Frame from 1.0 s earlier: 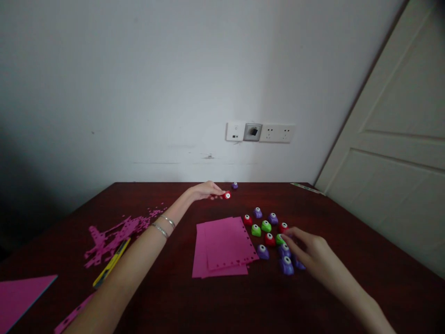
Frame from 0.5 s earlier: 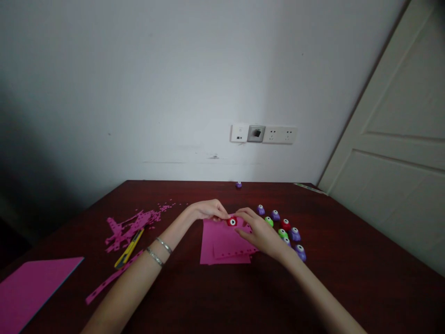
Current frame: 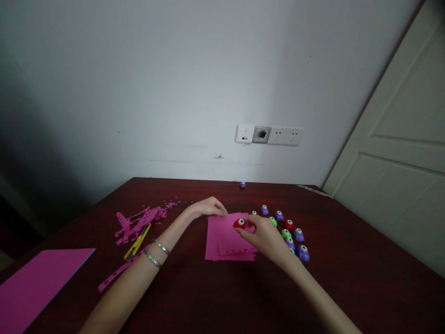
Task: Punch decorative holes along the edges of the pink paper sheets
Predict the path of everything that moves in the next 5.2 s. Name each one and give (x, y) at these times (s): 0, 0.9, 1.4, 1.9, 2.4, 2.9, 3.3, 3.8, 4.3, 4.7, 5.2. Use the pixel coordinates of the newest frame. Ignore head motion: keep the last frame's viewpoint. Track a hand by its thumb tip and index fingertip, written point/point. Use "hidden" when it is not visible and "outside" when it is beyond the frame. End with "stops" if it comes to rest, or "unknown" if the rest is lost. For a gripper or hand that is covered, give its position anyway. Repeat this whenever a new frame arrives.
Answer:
red craft punch: (240, 224) (235, 241) (234, 242) (234, 242) (234, 242) (245, 229) (239, 236) (241, 238) (241, 239) (240, 239) (237, 241)
pink paper sheet with punched edges: (232, 238) (232, 233) (233, 231) (233, 231) (234, 230) (231, 219) (234, 213) (234, 214) (236, 215) (236, 216) (239, 220)
left hand: (226, 216)/(228, 216) (219, 215)/(221, 215) (221, 214)/(222, 214) (219, 214)/(220, 214) (221, 212)/(221, 213) (215, 203)/(215, 205) (214, 201)/(214, 202) (215, 202)/(216, 203) (217, 203)/(217, 204) (217, 203)/(217, 205) (220, 207)/(220, 209)
right hand: (239, 227)/(241, 227) (234, 244)/(237, 249) (234, 244)/(237, 248) (234, 245)/(236, 249) (234, 245)/(236, 249) (243, 234)/(241, 227) (238, 240)/(237, 236) (240, 240)/(241, 243) (239, 241)/(241, 243) (239, 241)/(241, 245) (237, 243)/(240, 249)

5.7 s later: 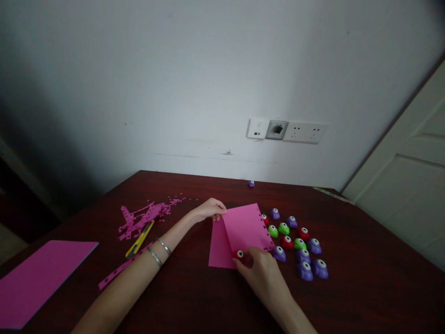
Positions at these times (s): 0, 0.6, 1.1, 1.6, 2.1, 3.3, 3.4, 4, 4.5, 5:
red craft punch: (238, 255) (231, 255) (231, 256) (231, 257) stops
left hand: (228, 213)/(227, 215) (223, 213)/(223, 214) (224, 215)/(223, 217) (225, 216)/(225, 218) (223, 212)/(226, 205) (220, 217)/(225, 219) (221, 214)/(224, 215) (229, 230)/(219, 239) (237, 251)/(225, 263) (237, 257)/(222, 263)
right hand: (240, 258)/(243, 264) (232, 259)/(234, 262) (233, 258)/(236, 265) (231, 259)/(236, 265) (235, 265)/(237, 254) (236, 266)/(233, 256) (236, 267)/(233, 256) (228, 248)/(240, 264) (225, 251)/(240, 268) (224, 252)/(242, 269)

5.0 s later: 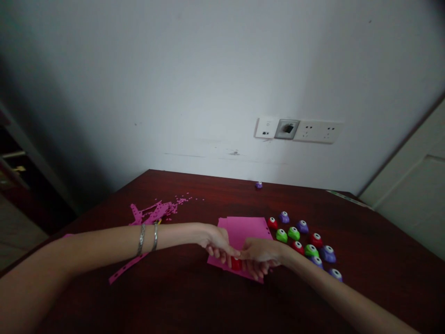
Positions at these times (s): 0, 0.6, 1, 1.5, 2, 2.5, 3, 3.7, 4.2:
red craft punch: (236, 263) (236, 262) (237, 262) (236, 263) (236, 259) (236, 262) (243, 249) (246, 250) (252, 244)
pink paper sheet with punched edges: (251, 234) (251, 234) (251, 234) (254, 237) (255, 241) (254, 242) (253, 237) (253, 234) (248, 223)
left hand: (243, 261)/(228, 265) (242, 258)/(227, 260) (242, 263)/(230, 265) (238, 238)/(238, 234) (238, 244)/(239, 235) (238, 244)/(238, 234) (228, 207)/(226, 214) (245, 230)/(236, 234) (247, 218)/(241, 227)
right hand: (230, 254)/(248, 273) (227, 254)/(247, 269) (228, 254)/(249, 272) (235, 254)/(243, 272) (233, 264)/(241, 267) (235, 265)/(241, 270) (242, 251)/(246, 257) (244, 254)/(249, 259) (248, 250)/(256, 253)

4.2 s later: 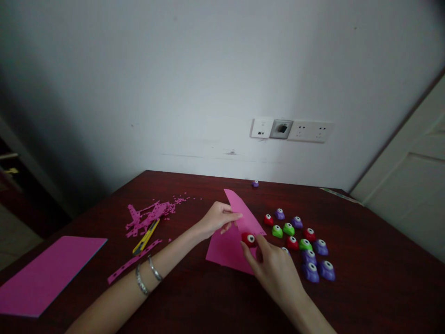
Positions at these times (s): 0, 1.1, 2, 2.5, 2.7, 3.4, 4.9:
red craft punch: (249, 239) (252, 236) (252, 240) (289, 215) (294, 202) (293, 207) (294, 209)
pink paper sheet with punched edges: (245, 219) (241, 216) (238, 213) (238, 228) (237, 231) (239, 232) (236, 235)
left hand: (243, 214)/(238, 223) (242, 212)/(237, 223) (237, 208)/(230, 215) (223, 230)/(217, 232) (222, 234)/(216, 236) (221, 236)/(213, 239) (258, 183)/(252, 181)
right hand: (245, 244)/(252, 248) (249, 241)/(255, 246) (250, 246)/(256, 252) (283, 215)/(291, 229) (291, 203)/(297, 211) (290, 208)/(296, 211) (281, 243)/(284, 255)

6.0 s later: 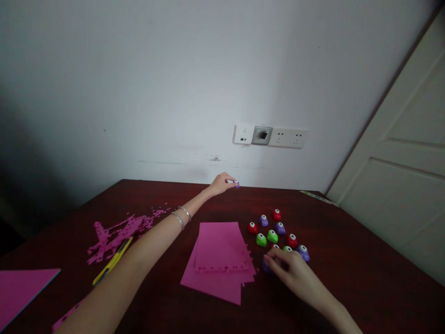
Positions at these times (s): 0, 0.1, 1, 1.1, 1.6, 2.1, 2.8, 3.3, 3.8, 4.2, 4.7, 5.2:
purple craft punch: (236, 184) (236, 190) (224, 274) (224, 275) (225, 272) (227, 269) (226, 265) (227, 265) (227, 266) (240, 248) (251, 237) (246, 242)
pink paper sheet with punched edges: (222, 248) (222, 248) (222, 248) (222, 248) (222, 248) (219, 246) (219, 246) (219, 244) (219, 244) (216, 240) (215, 232) (218, 223)
left hand: (237, 185)/(236, 183) (236, 191)/(236, 188) (222, 267)/(235, 257) (222, 269)/(235, 260) (208, 224)/(210, 219) (209, 228)/(209, 225) (213, 226)/(211, 227) (211, 222)/(213, 221) (208, 225)/(207, 227) (202, 218)/(202, 219) (198, 212)/(199, 214) (198, 208)/(200, 208)
right hand: (266, 257)/(269, 269) (266, 255)/(268, 268) (235, 280)/(225, 259) (234, 280)/(225, 261) (232, 276)/(230, 268) (233, 275)/(232, 269) (230, 269)/(232, 267) (230, 270)/(231, 268) (230, 270)/(233, 268) (242, 253)/(244, 250) (253, 242)/(258, 241) (248, 245)/(254, 243)

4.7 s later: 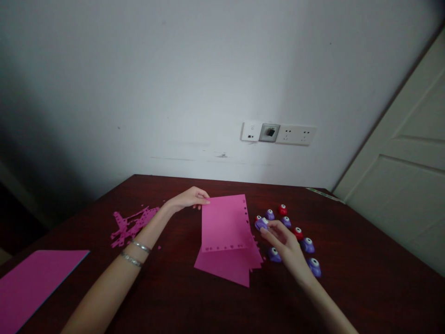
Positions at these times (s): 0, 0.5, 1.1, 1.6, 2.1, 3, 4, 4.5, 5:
pink paper sheet with punched edges: (225, 223) (226, 215) (242, 207) (242, 215) (225, 209) (229, 205) (231, 210) stops
left hand: (210, 203)/(210, 205) (210, 199)/(211, 200) (220, 203)/(221, 204) (222, 219)/(224, 218) (214, 206)/(213, 208) (218, 206)/(216, 210) (219, 209)/(219, 211) stops

